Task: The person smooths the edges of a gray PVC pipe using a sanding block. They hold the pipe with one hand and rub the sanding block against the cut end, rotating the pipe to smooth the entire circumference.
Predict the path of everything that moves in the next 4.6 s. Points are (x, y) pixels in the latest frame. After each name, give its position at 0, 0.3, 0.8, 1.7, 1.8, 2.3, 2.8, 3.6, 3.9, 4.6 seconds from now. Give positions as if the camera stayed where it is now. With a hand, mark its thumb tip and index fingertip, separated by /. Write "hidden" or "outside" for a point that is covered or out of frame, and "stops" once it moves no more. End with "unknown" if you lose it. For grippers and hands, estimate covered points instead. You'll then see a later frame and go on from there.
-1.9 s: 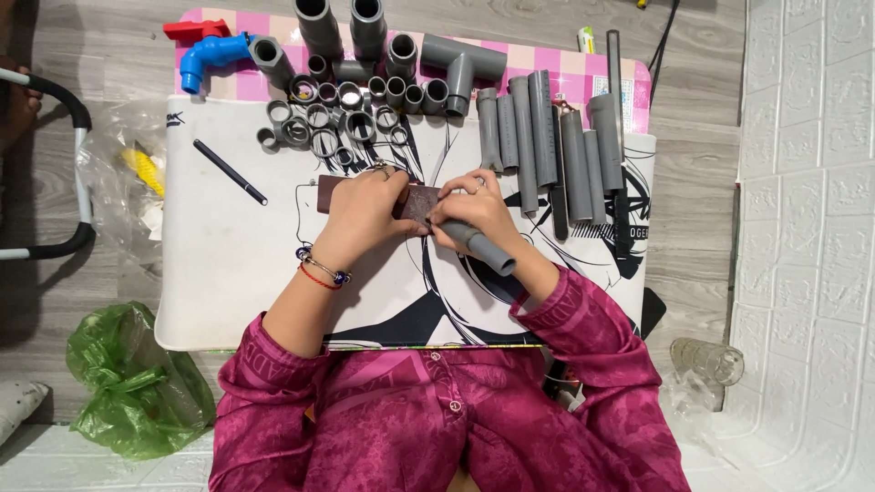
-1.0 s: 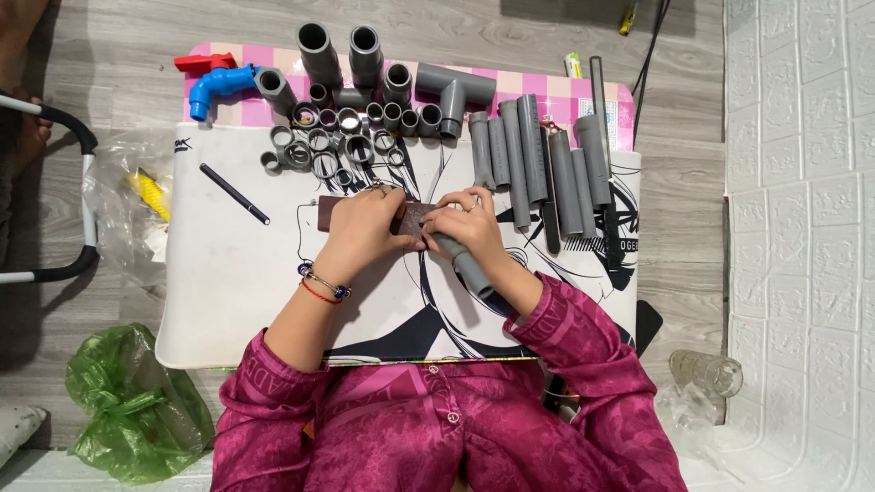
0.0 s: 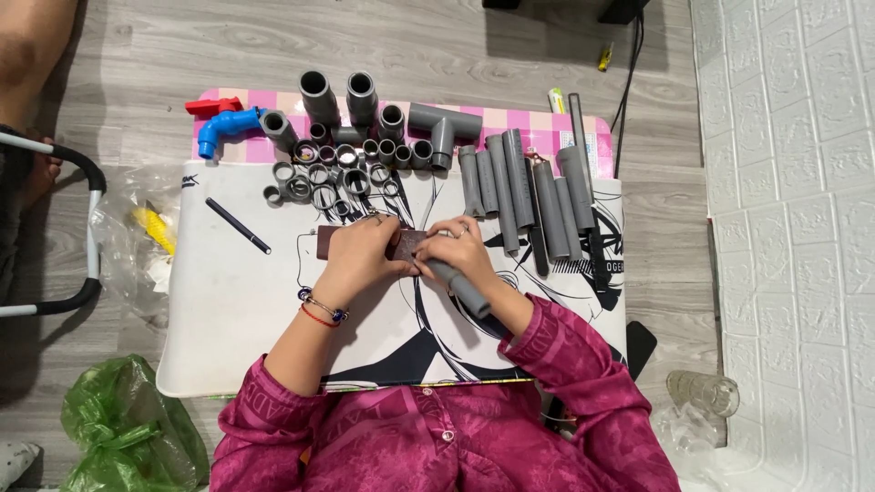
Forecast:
gray PVC pipe with angled cut end: (458, 286) (459, 276) (462, 283) (461, 286) (458, 273) (459, 290) (480, 265) (499, 262) (497, 260) (493, 257)
left hand: (415, 274)/(389, 246) (415, 272)/(388, 245) (412, 269)/(389, 241) (413, 270)/(387, 241) (414, 275)/(388, 246) (414, 274)/(390, 245) (414, 278)/(385, 249) (447, 280)/(467, 262) (438, 261)/(466, 253) (440, 254)/(463, 245)
right hand: (412, 257)/(421, 261) (417, 249)/(421, 249) (409, 267)/(420, 264) (407, 272)/(419, 263) (412, 256)/(420, 247) (408, 278)/(421, 262) (441, 254)/(448, 244) (481, 255)/(474, 264) (482, 253)/(472, 259) (484, 244)/(469, 253)

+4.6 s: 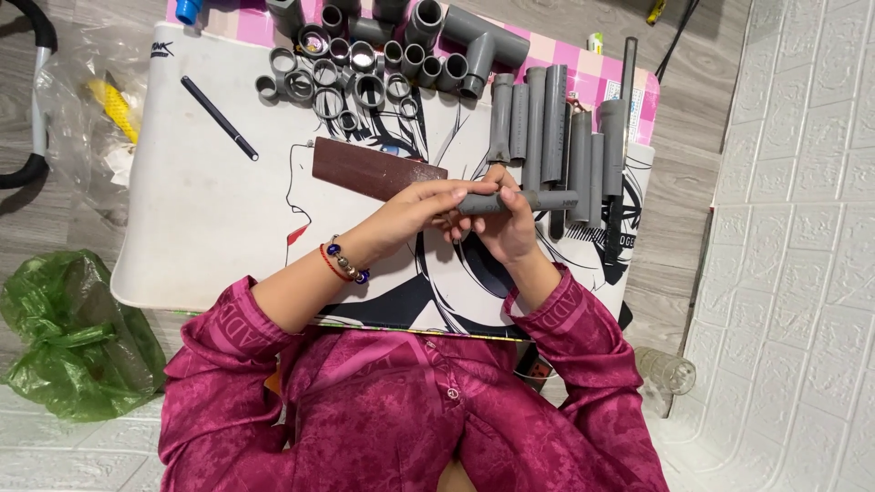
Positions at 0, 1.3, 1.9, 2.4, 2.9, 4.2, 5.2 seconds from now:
gray PVC pipe with angled cut end: (515, 202) (519, 197) (500, 226) (526, 207) (523, 206) (511, 204) (529, 193)
left hand: (463, 188)/(489, 183) (468, 201)/(488, 174) (456, 184)/(468, 156) (446, 194)/(471, 134) (432, 153)/(419, 109) (457, 188)/(479, 198) (434, 184)/(484, 163)
right hand: (510, 186)/(488, 192) (519, 179)/(490, 181) (469, 201)/(485, 182) (510, 183)/(511, 165) (504, 175)/(508, 163) (515, 187)/(482, 196) (529, 170)/(507, 159)

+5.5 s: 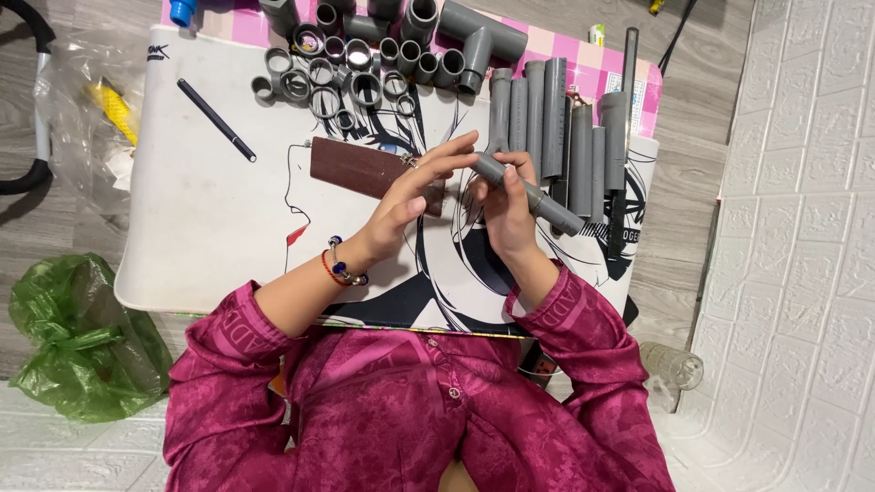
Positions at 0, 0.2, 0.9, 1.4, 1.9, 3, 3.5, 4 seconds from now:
left hand: (426, 205)/(480, 156) (425, 204)/(478, 153) (435, 215)/(471, 156) (433, 214)/(469, 156) (434, 216)/(469, 157) (436, 217)/(468, 157) (440, 220)/(471, 158) (447, 218)/(473, 158)

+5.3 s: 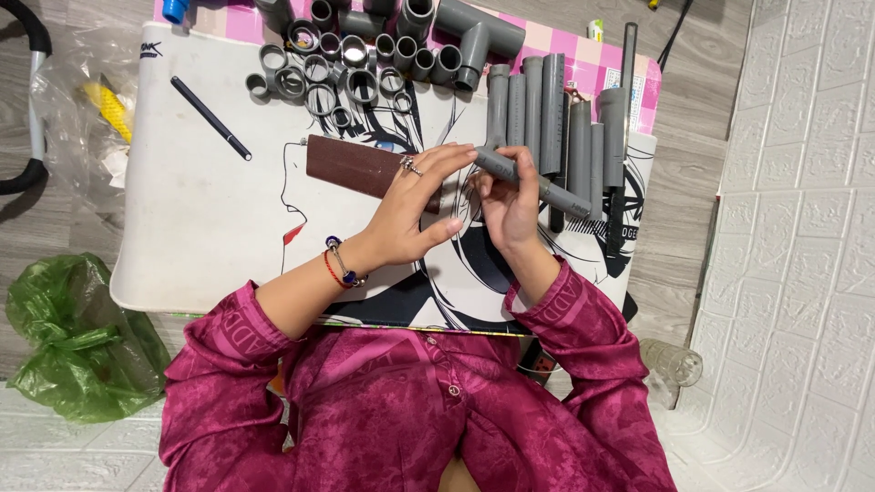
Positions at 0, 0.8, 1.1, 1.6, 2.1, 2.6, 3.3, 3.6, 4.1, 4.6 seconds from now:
gray PVC pipe with angled cut end: (530, 182) (531, 181) (530, 181) (529, 181) (530, 181) (528, 182) (525, 192) (518, 222) stops
left hand: (464, 225)/(476, 154) (468, 219)/(476, 151) (469, 218)/(475, 150) (467, 217)/(473, 153) (467, 217)/(473, 153) (467, 218)/(473, 154) (461, 194)/(467, 157) (455, 189)/(454, 178) (444, 168)/(440, 168) (425, 142)/(431, 145)
right hand: (532, 156)/(507, 153) (544, 155)/(506, 153) (540, 154)/(506, 152) (537, 154)/(504, 152) (533, 153)/(502, 152) (533, 154)/(501, 151) (524, 166)/(497, 159) (500, 202)/(489, 184) stops

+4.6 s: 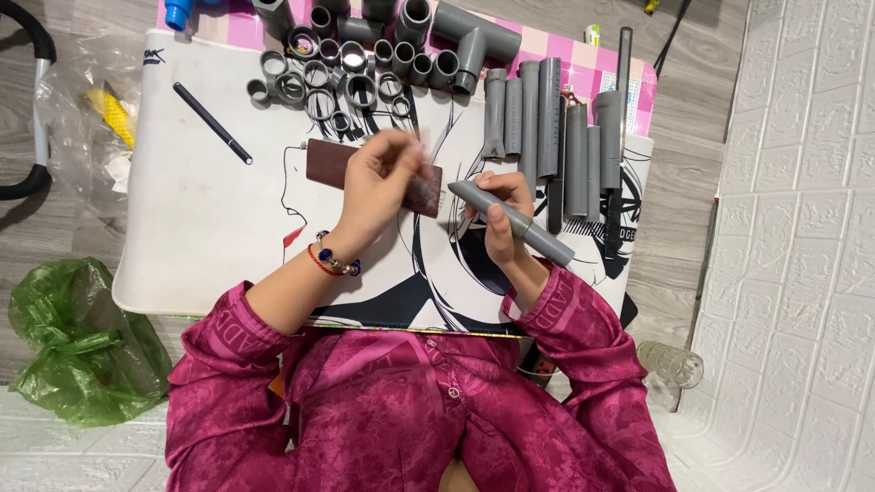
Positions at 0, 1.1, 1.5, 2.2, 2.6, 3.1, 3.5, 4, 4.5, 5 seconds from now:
gray PVC pipe with angled cut end: (513, 223) (517, 208) (510, 218) (515, 222) (520, 209) (517, 208) stops
left hand: (424, 146)/(429, 149) (424, 168)/(451, 132) (441, 176)/(453, 154) (454, 197)/(455, 193) (457, 207)/(460, 216) (455, 209)/(460, 215) (453, 211)/(459, 218) (448, 209)/(457, 215) (452, 218)/(460, 216) (451, 216)/(459, 216)
right hand: (499, 204)/(486, 189) (505, 182)/(494, 171) (497, 198)/(485, 181) (499, 203)/(484, 190) (520, 195)/(479, 190) (517, 195)/(474, 189) (521, 193)/(473, 189) (516, 191)/(469, 187) stops

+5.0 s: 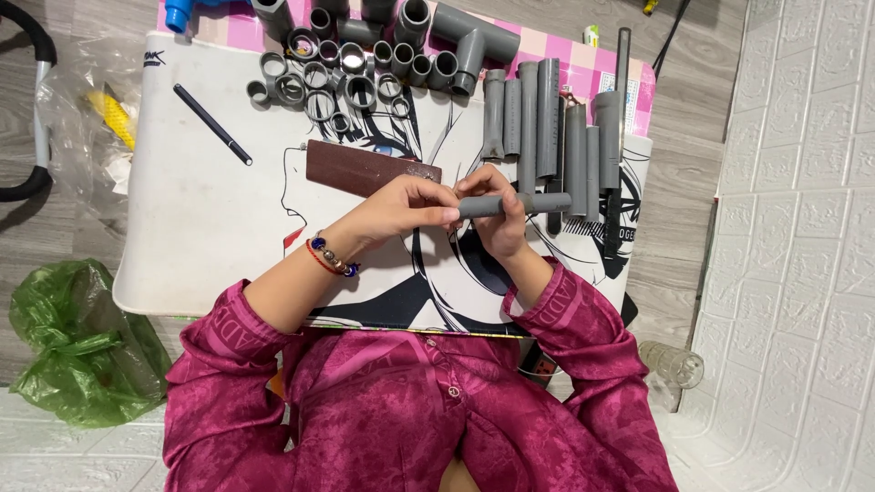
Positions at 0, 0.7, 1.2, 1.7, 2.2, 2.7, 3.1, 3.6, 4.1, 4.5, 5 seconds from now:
left hand: (451, 217)/(458, 218) (452, 212)/(459, 213) (451, 205)/(458, 210) (451, 202)/(457, 209) (450, 202)/(457, 209) (451, 206)/(461, 208) (451, 198)/(461, 206) (451, 205)/(459, 207) (453, 212)/(461, 208) (453, 200)/(459, 205) (453, 201)/(458, 206)

